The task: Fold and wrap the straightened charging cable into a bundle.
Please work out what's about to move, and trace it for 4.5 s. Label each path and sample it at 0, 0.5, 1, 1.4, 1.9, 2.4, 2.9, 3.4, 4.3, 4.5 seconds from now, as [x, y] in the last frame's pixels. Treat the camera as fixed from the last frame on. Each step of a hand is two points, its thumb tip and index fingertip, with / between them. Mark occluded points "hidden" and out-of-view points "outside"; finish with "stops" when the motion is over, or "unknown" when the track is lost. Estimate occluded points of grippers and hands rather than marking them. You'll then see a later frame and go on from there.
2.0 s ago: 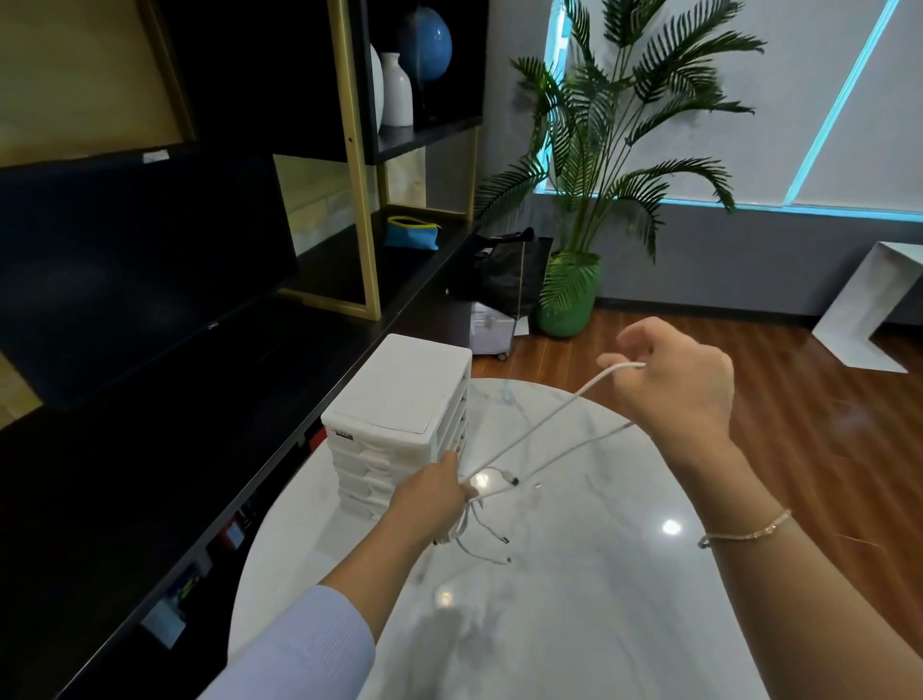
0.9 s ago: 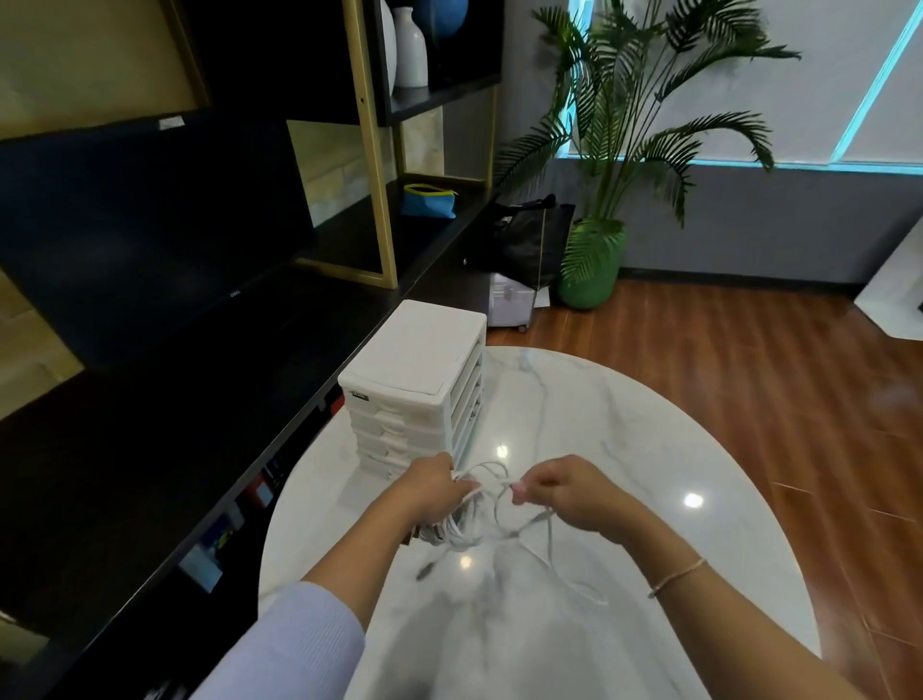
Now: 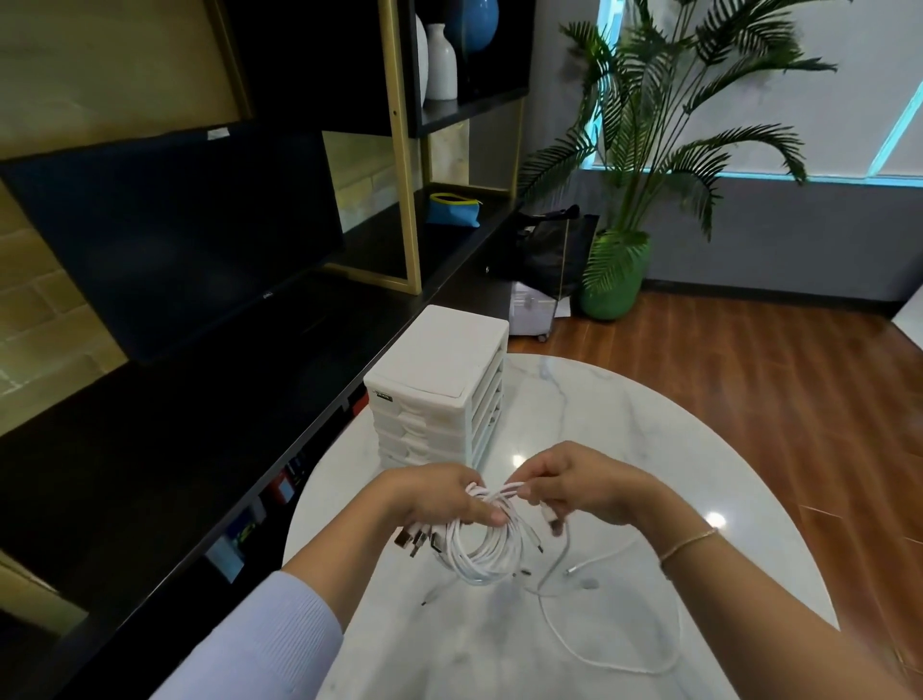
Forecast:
bundle of white charging cables: [485, 534] [523, 503] [531, 475] [518, 473] [517, 473] [526, 470] [521, 468] [461, 462] [461, 471] [440, 472]
left hand: [510, 520]/[486, 515] [523, 488]/[522, 465] [529, 460]/[521, 453] [514, 468]/[513, 465] [530, 465]/[523, 469] [533, 448]/[532, 427] [530, 462]/[537, 433] [457, 450]/[465, 441] [469, 450]/[468, 442] [447, 452]/[445, 440]
right hand: [515, 489]/[500, 495] [519, 473]/[503, 482] [542, 459]/[528, 445] [525, 465]/[535, 462] [529, 475]/[523, 471] [537, 465]/[537, 472] [570, 443]/[582, 452] [621, 443]/[628, 449] [507, 480]/[502, 484] [603, 464]/[600, 465]

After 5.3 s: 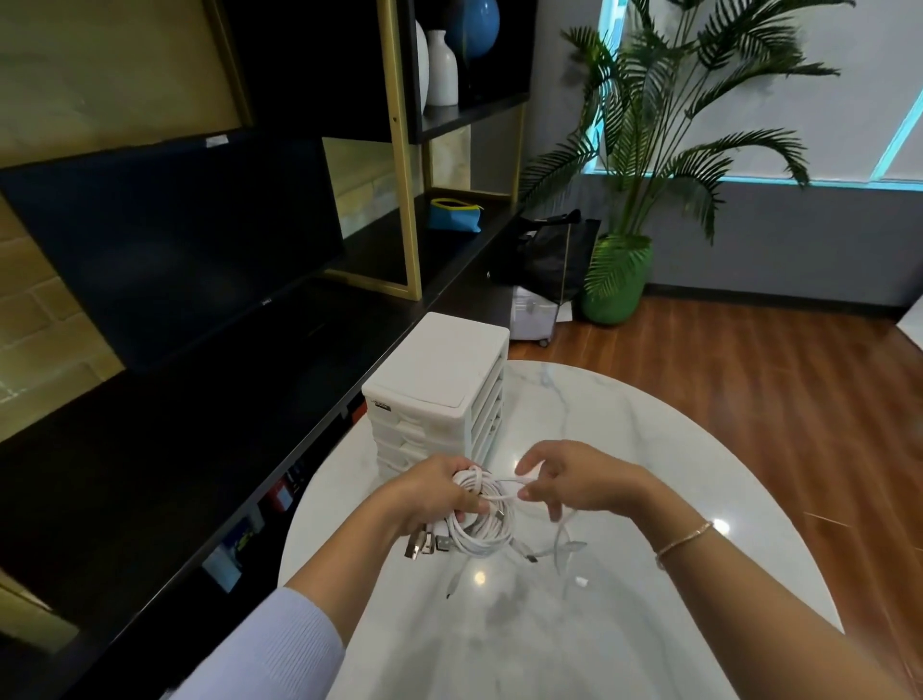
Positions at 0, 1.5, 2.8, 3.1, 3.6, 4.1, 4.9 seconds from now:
bundle of white charging cables: [477, 512] [504, 465] [481, 499] [463, 506] [417, 529] [455, 530] [493, 507]
left hand: [486, 507]/[491, 487] [514, 446]/[494, 435] [469, 486]/[488, 467] [450, 489]/[465, 478] [397, 508]/[413, 504] [469, 524]/[471, 504] [504, 505]/[511, 465]
right hand: [516, 493]/[516, 478] [523, 456]/[523, 456] [587, 406]/[601, 418] [617, 415]/[637, 408] [632, 405]/[635, 410] [491, 518]/[491, 494] [518, 518]/[513, 524]

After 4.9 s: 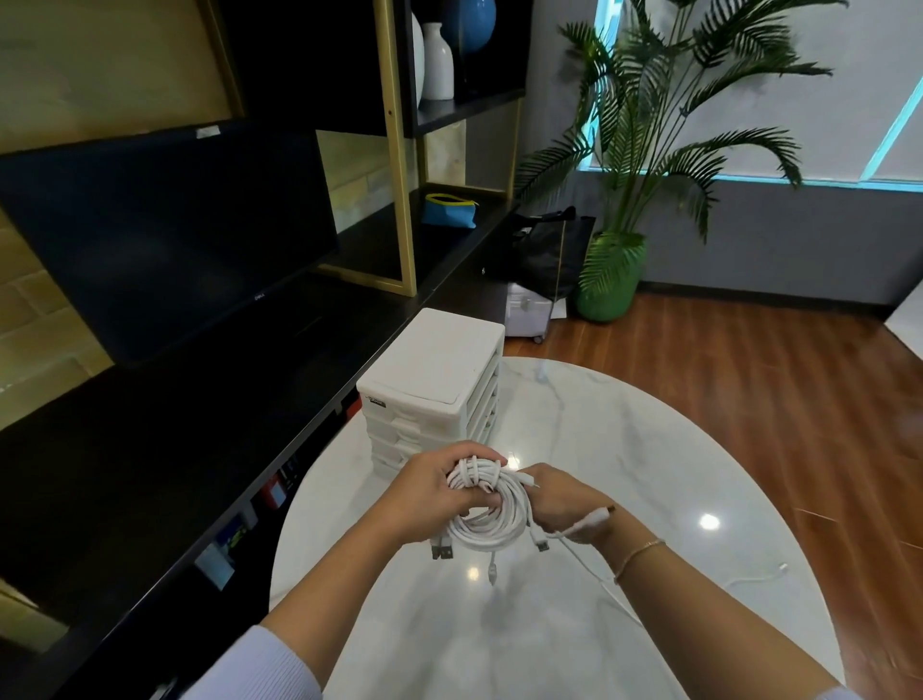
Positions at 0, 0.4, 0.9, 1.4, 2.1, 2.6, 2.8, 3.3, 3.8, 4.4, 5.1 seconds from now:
bundle of white charging cables: [487, 504] [453, 457] [482, 472] [477, 463] [467, 462] [479, 455] [487, 456] [491, 454] [475, 462] [452, 479] [421, 499]
left hand: [499, 501]/[507, 461] [458, 438]/[445, 429] [488, 463]/[470, 448] [478, 451]/[465, 436] [490, 441]/[491, 436] [493, 486]/[483, 454] [499, 486]/[502, 441] [518, 499]/[504, 428] [484, 494]/[487, 434] [449, 502]/[465, 453] [416, 523]/[432, 473]
right hand: [513, 515]/[508, 520] [521, 449]/[535, 465] [523, 425]/[531, 415] [517, 450]/[509, 435] [491, 469]/[481, 452] [535, 415]/[528, 409] [538, 398]/[543, 407] [495, 456]/[495, 462] [518, 453]/[517, 462] [597, 410]/[605, 418] [584, 445]/[586, 469]

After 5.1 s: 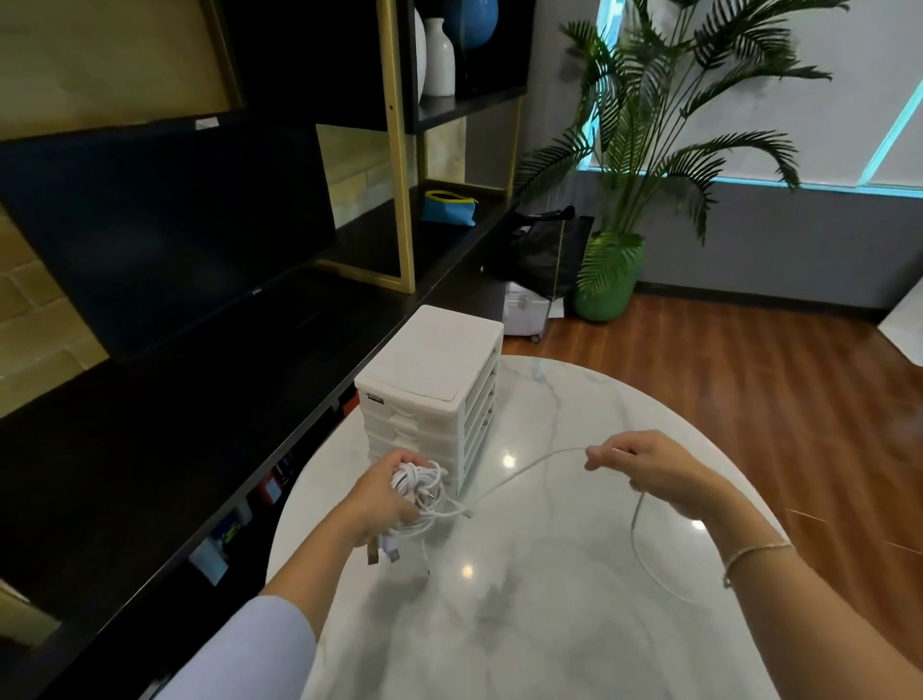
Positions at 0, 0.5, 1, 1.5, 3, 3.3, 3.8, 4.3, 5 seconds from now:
bundle of white charging cables: [418, 497] [458, 527] [488, 474] [460, 444] [481, 452] [479, 456] [486, 459] [443, 457] [433, 473]
left hand: [412, 520]/[429, 470] [443, 555]/[476, 503] [486, 499]/[501, 465] [481, 443]/[489, 406] [495, 410]/[484, 415] [492, 418]/[483, 416] [493, 450]/[483, 429] [460, 458]/[446, 420] [436, 480]/[453, 462]
right hand: [581, 444]/[584, 468] [637, 361]/[618, 373] [550, 459]/[554, 474] [505, 494]/[518, 509] [494, 431]/[495, 436] [487, 441]/[500, 446] [517, 430]/[513, 442] [570, 398]/[566, 408] [593, 370]/[596, 376]

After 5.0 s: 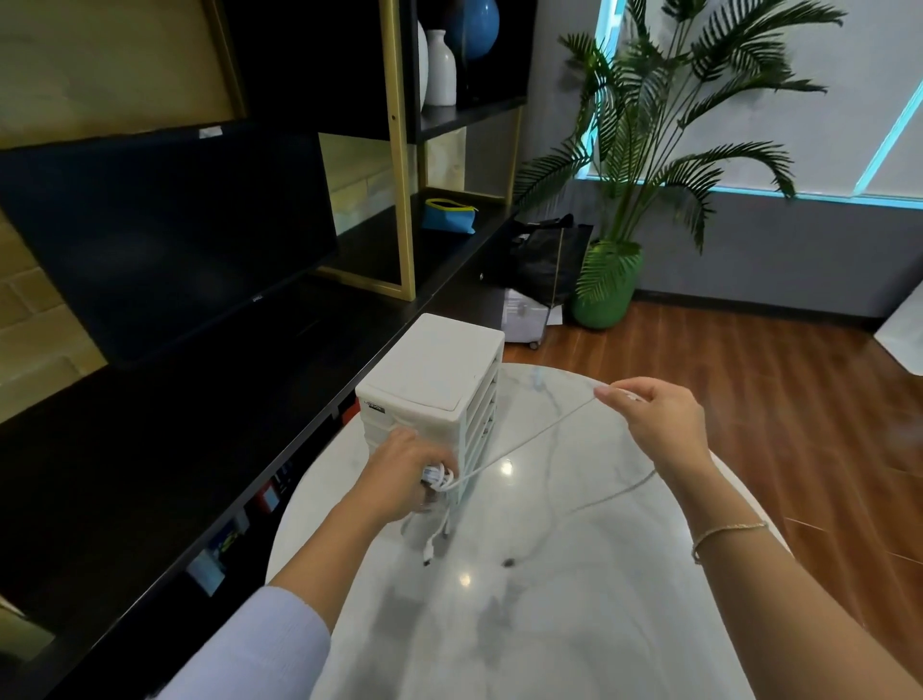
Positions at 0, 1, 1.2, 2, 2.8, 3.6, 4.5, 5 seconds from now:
bundle of white charging cables: [437, 483] [478, 460] [489, 477] [479, 475] [459, 496] [513, 472] [485, 466] [483, 480]
left hand: [440, 490]/[456, 472] [484, 446]/[476, 423] [494, 462]/[484, 444] [488, 477]/[507, 450] [448, 479]/[468, 463] [512, 462]/[540, 422] [502, 453]/[489, 428] [491, 469]/[507, 424]
right hand: [598, 381]/[600, 387] [483, 447]/[488, 456] [494, 458]/[495, 461] [487, 447]/[497, 483] [551, 406]/[559, 421] [530, 461]/[521, 464] [494, 471]/[491, 485] [505, 450]/[514, 479]

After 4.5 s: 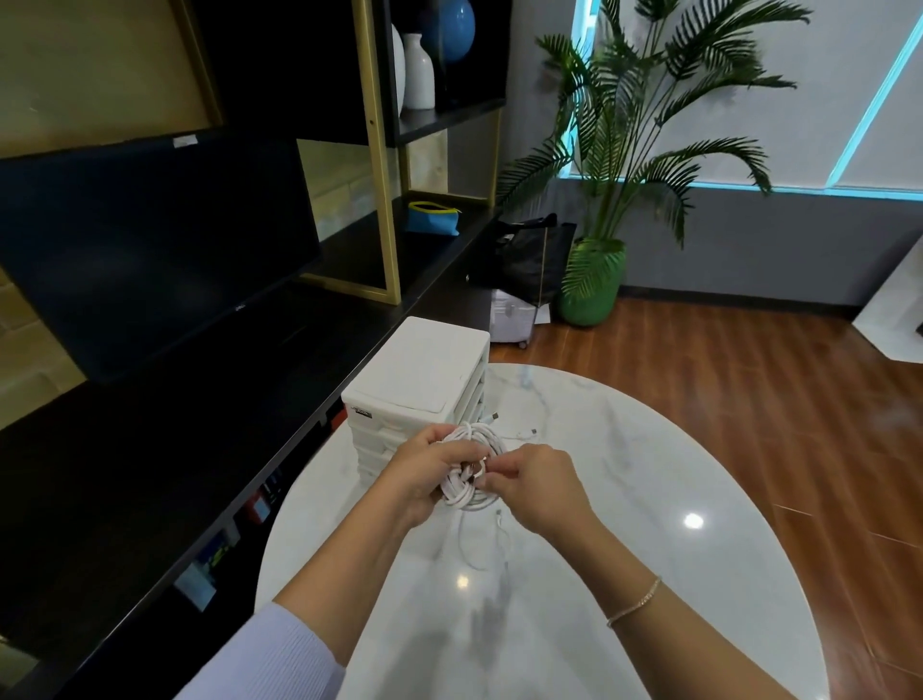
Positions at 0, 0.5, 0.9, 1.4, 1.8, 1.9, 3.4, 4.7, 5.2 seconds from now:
bundle of white charging cables: [472, 466] [470, 480] [452, 474] [465, 503] [463, 477] [453, 482] [469, 492] [492, 492] [481, 489]
left hand: [488, 452]/[475, 428] [478, 469]/[492, 424] [450, 460]/[463, 437] [472, 487]/[479, 484] [461, 450]/[471, 446] [431, 455]/[439, 465] [471, 485]/[482, 477] [508, 492]/[509, 480] [507, 481]/[501, 463]
right hand: [481, 471]/[479, 485] [490, 449]/[500, 478] [530, 460]/[533, 471] [557, 399]/[562, 415] [522, 472]/[518, 463] [524, 423]/[524, 414] [541, 419]/[544, 442] [495, 488]/[490, 498] [516, 471]/[509, 488]

